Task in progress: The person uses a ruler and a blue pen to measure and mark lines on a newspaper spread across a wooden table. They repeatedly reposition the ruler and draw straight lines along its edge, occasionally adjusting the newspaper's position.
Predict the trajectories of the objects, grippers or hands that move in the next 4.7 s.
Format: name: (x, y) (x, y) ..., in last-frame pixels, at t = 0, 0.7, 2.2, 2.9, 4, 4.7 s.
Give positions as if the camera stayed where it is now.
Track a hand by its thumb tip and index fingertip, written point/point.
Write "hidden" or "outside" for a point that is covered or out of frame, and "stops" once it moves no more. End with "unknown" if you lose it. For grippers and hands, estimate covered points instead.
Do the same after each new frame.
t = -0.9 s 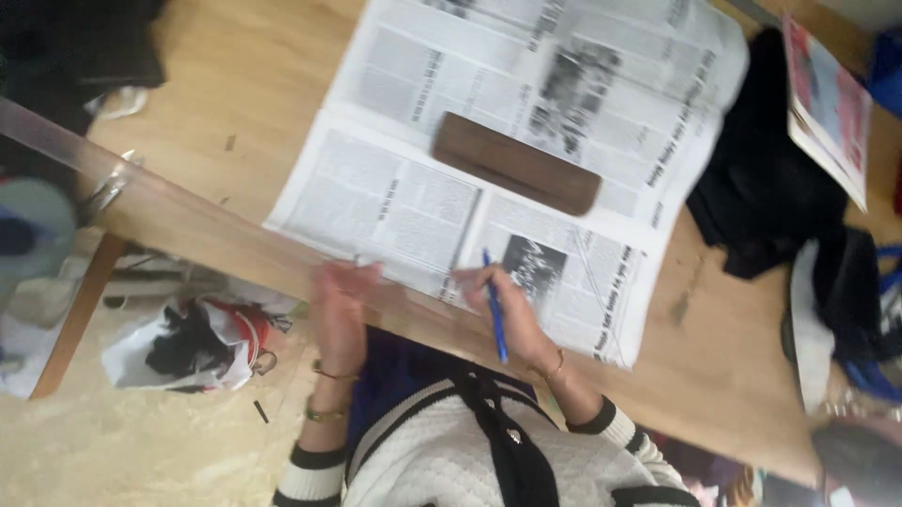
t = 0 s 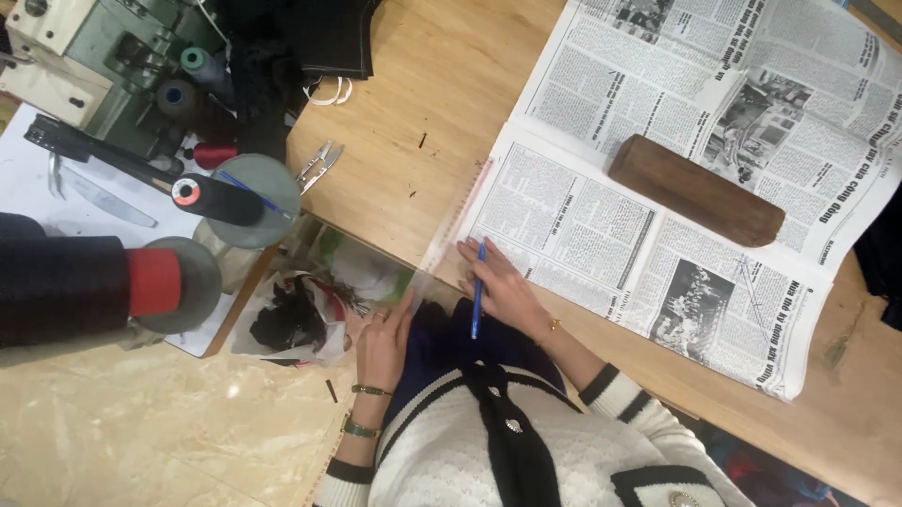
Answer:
long clear ruler with red markings: (402, 324) (405, 337) (403, 334) (395, 339) (395, 335) (399, 179)
blue pen: (478, 290) (492, 248) (507, 237) (520, 162) (526, 157) (535, 332)
left hand: (408, 316)/(412, 289) (416, 331)/(414, 309) (436, 288)/(440, 262) (435, 291)/(437, 261) (437, 294)/(440, 261) (412, 147)/(394, 119)
right hand: (456, 284)/(470, 280) (471, 242)/(479, 239) (488, 221)/(483, 205) (492, 163)/(497, 166) (498, 160)/(505, 163) (497, 319)/(506, 301)

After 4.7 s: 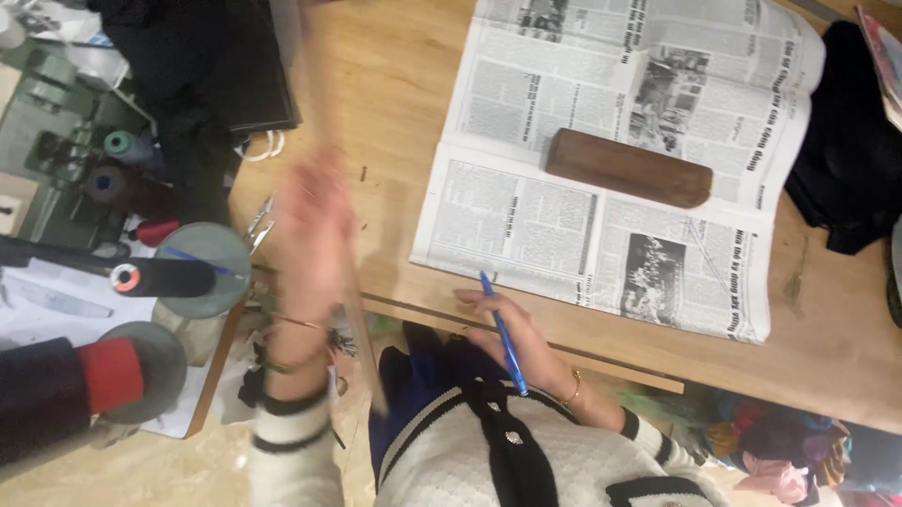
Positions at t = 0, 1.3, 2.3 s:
long clear ruler with red markings: (335, 218) (594, 213) (584, 205)
blue pen: (503, 334) (729, 239) (728, 238)
left hand: (339, 186)/(317, 163) (501, 230)/(465, 208) (505, 220)/(461, 194)
right hand: (466, 330)/(469, 310) (695, 236)/(724, 228) (693, 230)/(721, 218)

